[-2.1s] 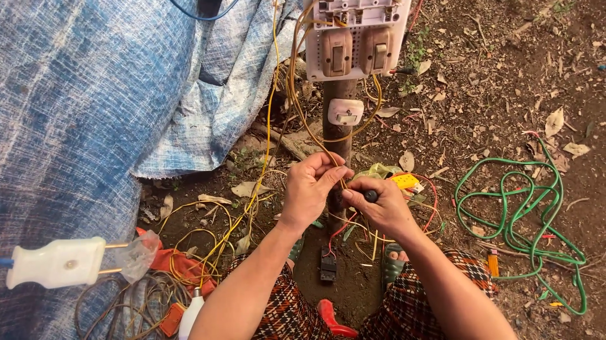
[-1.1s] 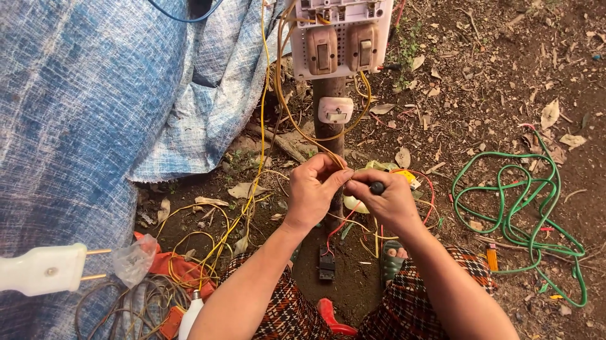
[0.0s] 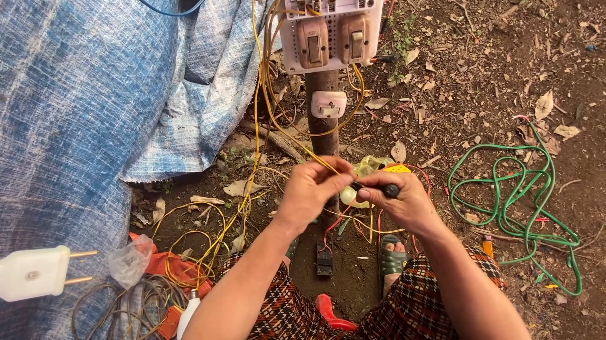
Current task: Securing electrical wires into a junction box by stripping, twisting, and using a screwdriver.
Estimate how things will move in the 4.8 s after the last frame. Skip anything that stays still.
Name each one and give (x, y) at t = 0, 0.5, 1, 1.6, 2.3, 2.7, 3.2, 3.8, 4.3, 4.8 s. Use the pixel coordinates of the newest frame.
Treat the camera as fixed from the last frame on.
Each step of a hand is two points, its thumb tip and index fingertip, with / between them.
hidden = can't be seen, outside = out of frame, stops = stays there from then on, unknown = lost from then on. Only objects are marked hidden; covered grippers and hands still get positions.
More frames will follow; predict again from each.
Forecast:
black-handled screwdriver: (390, 191) (383, 201) (386, 199) (387, 195) (396, 190) (399, 193) (402, 188) (396, 192) stops
yellow twin wire with taped splice: (337, 174) (345, 181) (351, 191) (348, 185) (352, 179) stops
left hand: (351, 178)/(350, 170) (350, 176)/(347, 172) (354, 186)/(353, 176) (353, 183)/(351, 176) (354, 187)/(353, 171) (354, 191)/(355, 165) (358, 186)/(358, 176) (351, 178)/(351, 185) (351, 181)/(352, 182) (351, 183)/(354, 179)
right hand: (360, 192)/(355, 187) (357, 195)/(351, 188) (363, 200)/(352, 211) (358, 196)/(353, 202) (368, 194)/(362, 183) (366, 183)/(364, 184) (370, 180)/(367, 181) (360, 188)/(363, 184) (361, 185)/(362, 186) (364, 182)/(362, 189)

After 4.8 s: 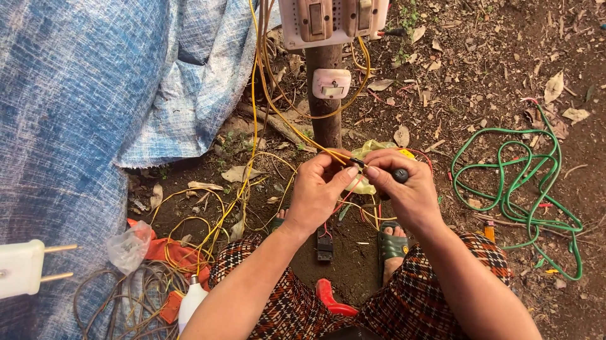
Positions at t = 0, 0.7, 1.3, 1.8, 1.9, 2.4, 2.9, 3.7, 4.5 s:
black-handled screwdriver: (399, 176) (376, 190) (386, 180) (372, 196) (366, 199) (389, 185) (376, 192) hidden (391, 187)
yellow twin wire with taped splice: (354, 162) (339, 165) (338, 169) (337, 166) (336, 166) (342, 171) (340, 172) (339, 175) (352, 169)
left hand: (353, 171)/(356, 166) (353, 168)/(354, 171) (350, 168)/(355, 174) (347, 165)/(348, 176) (349, 166)/(349, 178) (356, 177)/(354, 192) (343, 165)/(345, 181) (340, 165)/(344, 181) (349, 167)/(356, 177)
right hand: (367, 170)/(364, 176) (355, 171)/(357, 163) (356, 187)/(353, 181) (353, 179)/(354, 170) (356, 180)/(356, 172) (359, 190)/(361, 198) (349, 190)/(347, 187) (358, 178)/(353, 177) (365, 175)/(362, 172)

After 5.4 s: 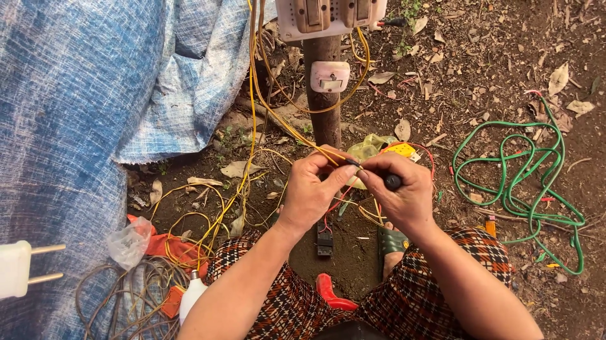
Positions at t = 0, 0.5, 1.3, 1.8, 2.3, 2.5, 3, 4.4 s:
black-handled screwdriver: (391, 181) (389, 180) (402, 172) (423, 173) (385, 187) (384, 197) (395, 179) (389, 179)
yellow twin wire with taped splice: (348, 162) (343, 160) (349, 153) (369, 151) (335, 160) (337, 166) (346, 153) (336, 156)
left hand: (353, 172)/(355, 166) (355, 171)/(354, 165) (329, 183)/(297, 142) (377, 195)/(380, 195) (399, 185)/(415, 191) (398, 159)/(390, 166) (409, 173)/(417, 182) (340, 168)/(349, 171)
right hand: (360, 171)/(362, 168) (359, 172)/(357, 171) (372, 163)/(370, 160) (393, 160)/(393, 162) (357, 163)/(359, 163) (357, 169)/(358, 166) (368, 154)/(370, 153) (358, 177)/(350, 176)

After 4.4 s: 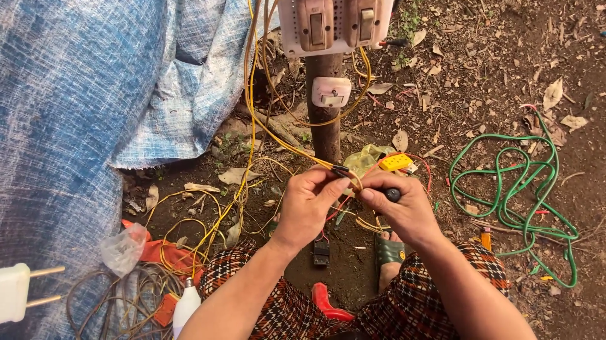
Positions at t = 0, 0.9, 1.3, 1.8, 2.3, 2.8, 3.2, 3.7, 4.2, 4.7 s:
black-handled screwdriver: (392, 195) (383, 200) (381, 199) (384, 201) (384, 204) (385, 194) (392, 191) (390, 194) (392, 190) (392, 196)
yellow twin wire with taped splice: (339, 171) (321, 161) (308, 155) (287, 155) (278, 155) (278, 160) (291, 158) (267, 155) (276, 164) (300, 168)
left hand: (344, 183)/(353, 186) (332, 178)/(342, 184) (313, 164)/(324, 167) (313, 157)/(323, 155) (330, 174)/(339, 186) (242, 142)/(267, 151) (279, 143)/(293, 148) (242, 136)/(254, 124) (324, 167)/(335, 162) (291, 160)/(300, 152)
right hand: (360, 192)/(352, 191) (353, 196)/(346, 193) (352, 198)/(351, 202) (353, 202)/(354, 211) (353, 205)/(352, 207) (359, 196)/(358, 200) (365, 196)/(365, 199) (362, 198)/(364, 203) (362, 189)/(363, 192) (364, 195)/(364, 200)

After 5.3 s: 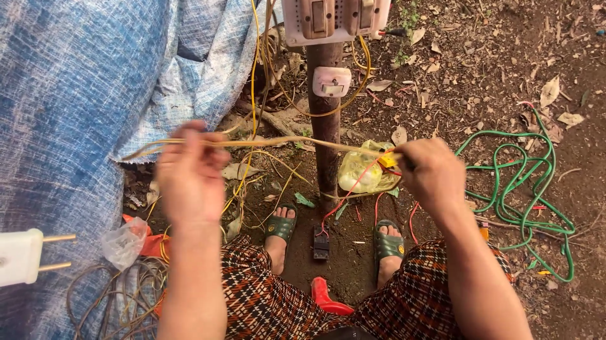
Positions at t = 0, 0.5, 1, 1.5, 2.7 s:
black-handled screwdriver: (405, 162) (563, 136) (560, 139) (520, 137) (463, 210)
yellow twin wire with taped splice: (276, 141) (296, 145) (293, 151) (300, 151) (314, 159)
left hand: (190, 131)/(198, 122) (87, 156)/(87, 149) (95, 160)/(105, 154) (122, 174)/(120, 168) (276, 138)/(282, 130)
right hand: (402, 159)/(399, 152) (544, 114)/(544, 115) (540, 117)/(541, 117) (490, 145)/(521, 112) (426, 225)/(408, 211)

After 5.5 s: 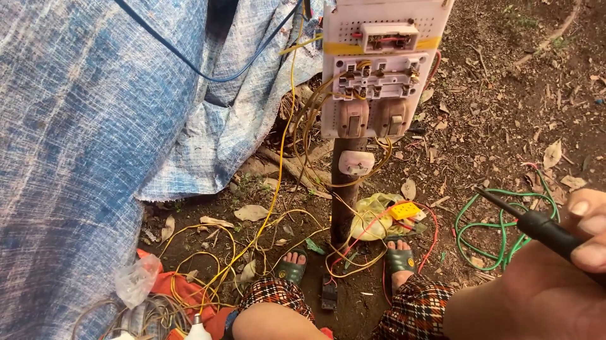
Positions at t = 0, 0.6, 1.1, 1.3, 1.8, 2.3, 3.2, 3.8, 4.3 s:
black-handled screwdriver: (547, 232) (509, 232) (549, 231) (496, 184) (448, 145) (439, 149) (429, 146) (415, 143) (402, 144)
left hand: (400, 267)/(405, 269) (383, 260)/(392, 261) unknown
right hand: outside/(585, 212) outside/(574, 249) outside/(587, 236) (499, 193)/(496, 161) (424, 163)/(440, 154) (430, 162)/(442, 155) (422, 150)/(427, 153) (410, 149)/(413, 154) (397, 154)/(403, 157)

